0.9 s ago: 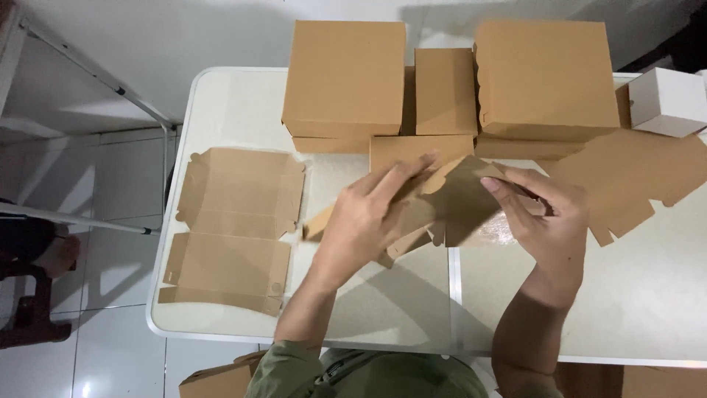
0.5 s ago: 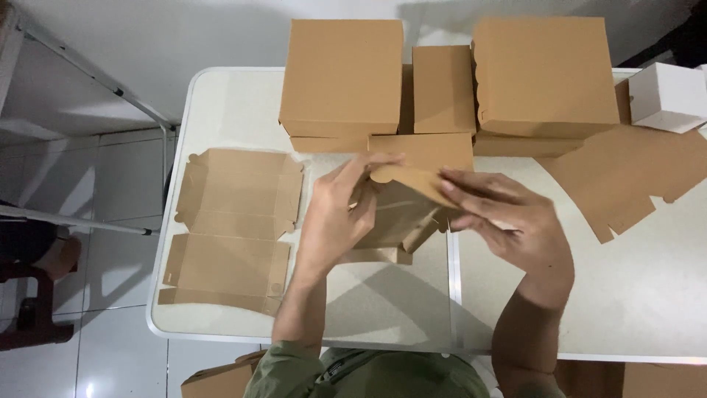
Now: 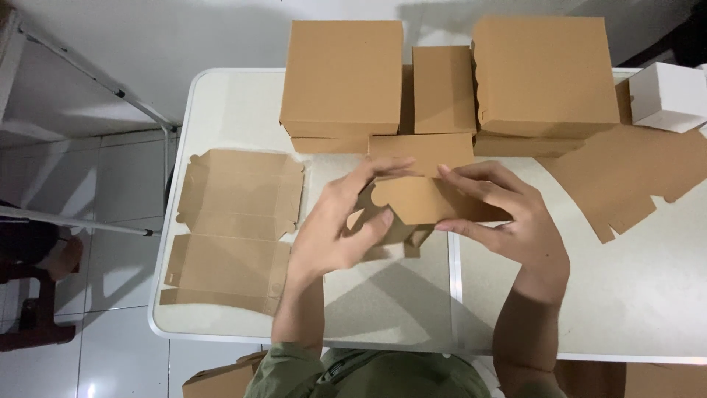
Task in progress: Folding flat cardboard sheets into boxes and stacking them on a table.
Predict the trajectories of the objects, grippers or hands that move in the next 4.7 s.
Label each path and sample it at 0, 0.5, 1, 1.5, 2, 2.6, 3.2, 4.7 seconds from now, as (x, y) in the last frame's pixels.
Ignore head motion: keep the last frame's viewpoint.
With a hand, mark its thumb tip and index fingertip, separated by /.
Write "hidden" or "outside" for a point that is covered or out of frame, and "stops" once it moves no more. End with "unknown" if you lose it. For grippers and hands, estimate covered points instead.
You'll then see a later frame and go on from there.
brown die-cut cardboard box blank: (418, 210) (420, 222) (420, 215) (446, 222) (420, 244) (424, 270) (414, 298) (412, 287)
left hand: (392, 210)/(410, 162) (402, 217)/(404, 186) (378, 199)/(354, 158) (393, 250)/(361, 137) (360, 177)/(368, 177) (337, 226)/(372, 217) (374, 247)/(352, 215) (380, 261)/(393, 240)
right hand: (440, 228)/(445, 172) (439, 244)/(441, 185) (485, 212)/(486, 166) (552, 204)/(554, 177) (519, 177)/(534, 173) (496, 199)/(481, 186) (477, 241)/(453, 235) (417, 252)/(396, 223)

